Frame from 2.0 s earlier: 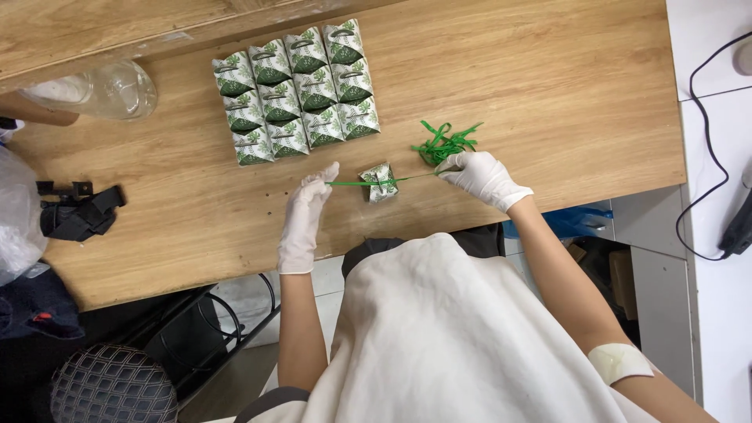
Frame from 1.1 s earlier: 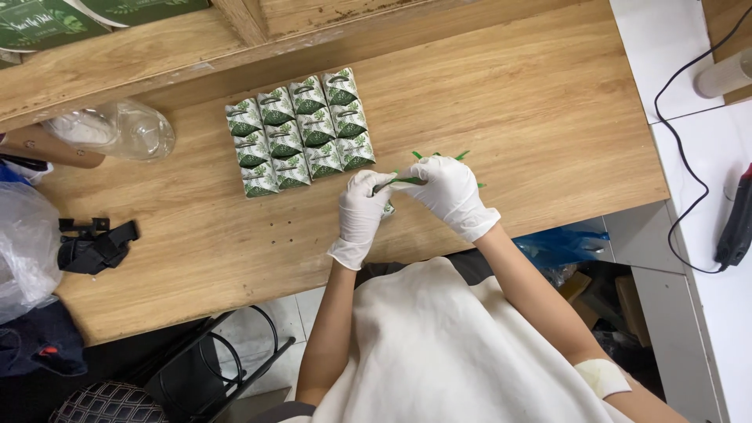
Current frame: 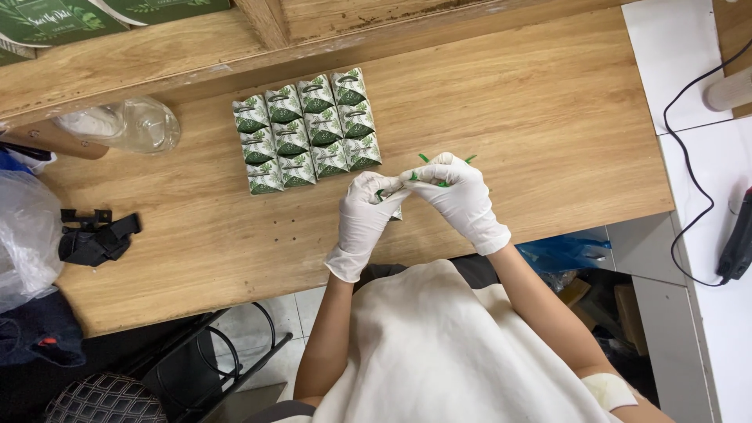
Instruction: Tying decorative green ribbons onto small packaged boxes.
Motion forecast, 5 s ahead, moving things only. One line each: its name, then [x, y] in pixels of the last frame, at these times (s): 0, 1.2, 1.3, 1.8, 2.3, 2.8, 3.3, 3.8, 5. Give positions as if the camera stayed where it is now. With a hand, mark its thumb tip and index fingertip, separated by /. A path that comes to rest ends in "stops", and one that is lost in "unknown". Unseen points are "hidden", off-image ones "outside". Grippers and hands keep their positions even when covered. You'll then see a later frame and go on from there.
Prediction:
small green and white leaf-print box: [396, 211] [396, 203] [401, 181] [404, 236] [383, 214] stops
thin green ribbon: [396, 186] [395, 197] [412, 208] [403, 221] [373, 214] [374, 221] [379, 215] [382, 218] [385, 205]
left hand: [405, 192]/[398, 182] [385, 187]/[392, 187] [411, 218]/[415, 212] [405, 232]/[405, 213] [314, 226]/[314, 227] [312, 237]/[308, 240] [381, 232]/[368, 211] [381, 228]/[370, 223] [379, 207]/[376, 201]
right hand: [407, 188]/[408, 176] [420, 194]/[417, 197] [426, 190]/[417, 188] [402, 214]/[396, 217] [437, 184]/[430, 188] [441, 186]/[437, 190] [391, 221]/[390, 199] [397, 218]/[402, 213] [395, 205]/[394, 197]

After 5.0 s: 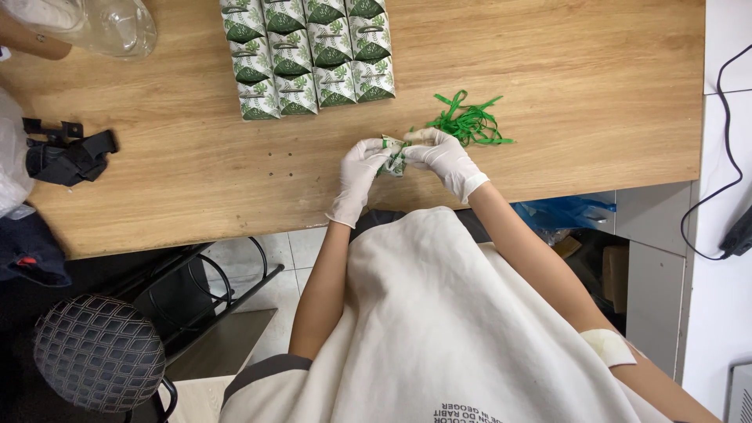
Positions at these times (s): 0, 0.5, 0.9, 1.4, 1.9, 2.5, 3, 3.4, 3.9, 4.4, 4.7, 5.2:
small green and white leaf-print box: [392, 157] [397, 160] [412, 170] [416, 172] [419, 172] [404, 158] [405, 153] [418, 174] [423, 168] [419, 169] [413, 165] [404, 144]
thin green ribbon: [395, 148] [398, 146] [400, 154] [396, 152] [400, 152] [401, 140] [403, 130] [408, 143] [410, 135] [412, 136] [409, 146] [405, 141]
left hand: [387, 150]/[384, 142] [390, 147]/[392, 142] [408, 165]/[410, 155] [394, 155]/[397, 151] [391, 150]/[396, 148] [406, 138]/[402, 138] [402, 141]/[400, 135] [408, 146]/[393, 120] [406, 139]/[397, 123] [407, 137]/[404, 119] [405, 144]/[405, 137] [386, 143]/[381, 140]
right hand: [407, 150]/[406, 140] [409, 146]/[406, 140] [409, 157]/[404, 149] [407, 153]/[398, 139] [408, 150]/[404, 142] [417, 137]/[418, 132] [415, 151]/[423, 129] [399, 168]/[411, 109] [407, 155]/[417, 111] [418, 132]/[415, 133] [416, 145]/[415, 143] [428, 142]/[431, 140]

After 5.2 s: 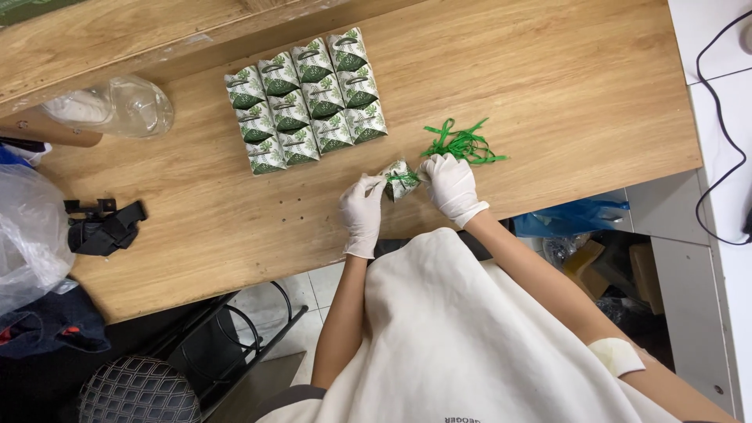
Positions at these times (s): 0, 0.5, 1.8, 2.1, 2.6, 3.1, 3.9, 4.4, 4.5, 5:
small green and white leaf-print box: [398, 181] [397, 178] outside outside hidden hidden hidden hidden hidden hidden
thin green ribbon: [401, 177] [398, 174] hidden outside hidden hidden hidden hidden hidden hidden
small green and white leaf-print box: [367, 122] [367, 122] [367, 122] [367, 122] [367, 122] [367, 122] [367, 122] [367, 122] [367, 122] [368, 141]
thin green ribbon: hidden hidden hidden hidden hidden hidden hidden hidden [448, 158] [538, 93]
left hand: [383, 181]/[378, 180] [367, 175]/[348, 162] outside outside outside [539, 242]/[511, 232] [466, 236]/[452, 235] [435, 238]/[422, 240] [429, 232]/[416, 234] [360, 144]/[350, 125]
right hand: [422, 176]/[425, 173] [400, 188]/[414, 171] unknown

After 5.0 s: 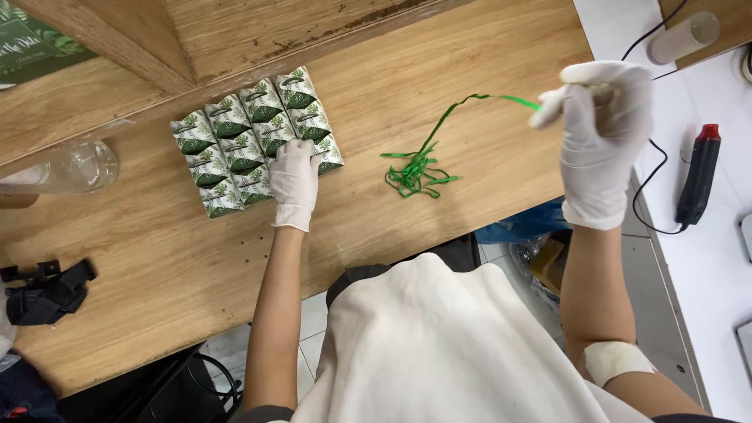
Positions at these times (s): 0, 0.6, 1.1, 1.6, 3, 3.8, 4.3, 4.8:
small green and white leaf-print box: [325, 154] [356, 185] [356, 206] [355, 210] [362, 208] stops
thin green ribbon: [472, 98] [443, 103] [362, 175] [357, 181] [360, 182] [356, 185] [360, 184] [370, 203]
left hand: [319, 157]/[307, 140] [349, 174]/[346, 174] [347, 207]/[334, 200] [356, 222]/[348, 210] [364, 220]/[352, 212] [364, 218]/[356, 213] [355, 218]/[350, 218] [297, 219]/[304, 218]
right hand: [572, 84]/[574, 76] [439, 188]/[429, 184] [378, 203]/[367, 180] [374, 201]/[365, 182] [364, 211]/[367, 204] [366, 205]/[361, 194] [367, 208]/[362, 197] [398, 203]/[396, 185]

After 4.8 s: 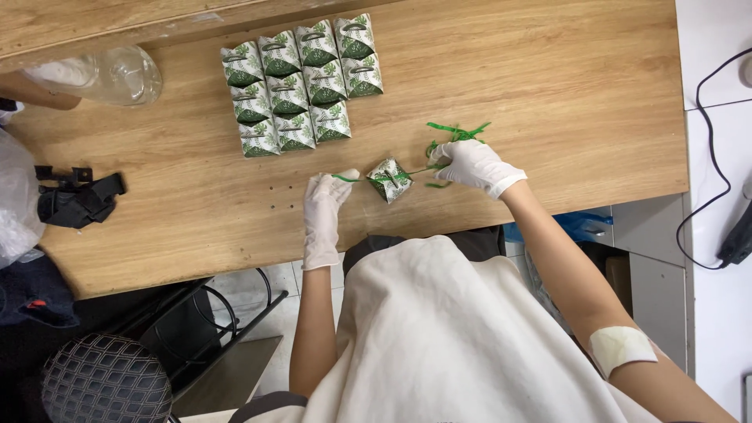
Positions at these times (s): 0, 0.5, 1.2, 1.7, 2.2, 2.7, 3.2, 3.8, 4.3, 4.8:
small green and white leaf-print box: [389, 180] [389, 180] [389, 180] [389, 180] [389, 180] [389, 180] [414, 179] [403, 181] [406, 180] [401, 174]
thin green ribbon: [405, 174] [400, 173] [432, 155] [423, 149] [414, 166] [434, 182] [441, 200] [400, 189] [414, 197] [422, 196]
left hand: [329, 175]/[335, 176] [342, 163]/[333, 159] [444, 161]/[435, 143] [450, 164]/[435, 159] [401, 158]/[404, 157] [431, 176]/[433, 177] [433, 202]/[431, 190] [340, 218]/[339, 220] [417, 209]/[401, 192] [415, 202]/[410, 205]
right hand: [435, 179]/[435, 160] [470, 166]/[472, 159] [448, 157]/[444, 141] [438, 152]/[435, 133] [443, 156]/[447, 160] [457, 177]/[457, 180] [437, 173]/[430, 168] [461, 141]/[456, 145] [445, 186]/[434, 156] [445, 192]/[444, 183]

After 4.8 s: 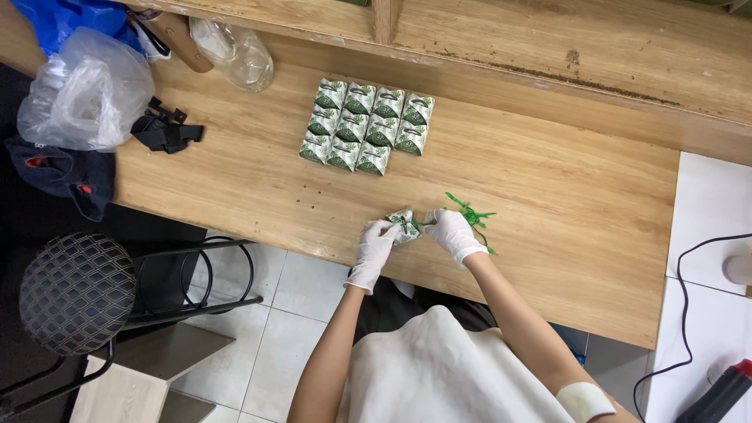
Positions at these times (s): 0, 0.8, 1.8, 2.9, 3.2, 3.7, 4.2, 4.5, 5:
small green and white leaf-print box: [403, 227] [406, 234] [402, 238] [405, 235] [398, 239] [398, 249] [393, 238] [392, 237] [387, 238]
thin green ribbon: [405, 224] [402, 223] [405, 227] [399, 226] [393, 222] [394, 232] [398, 229] [397, 222] [382, 225]
left hand: [397, 227]/[394, 229] [403, 219]/[395, 213] [406, 228]/[407, 217] [407, 231]/[406, 224] [401, 219]/[403, 214] [395, 227]/[393, 228] [392, 229]/[391, 224] [392, 226]/[389, 220] [381, 223]/[377, 212]
right hand: [425, 228]/[428, 222] [418, 216]/[414, 211] [413, 215]/[413, 215] [404, 218]/[411, 221] [403, 216]/[398, 220] [399, 224]/[404, 223] [403, 226]/[408, 230] [403, 225]/[404, 229] [390, 224]/[384, 219]

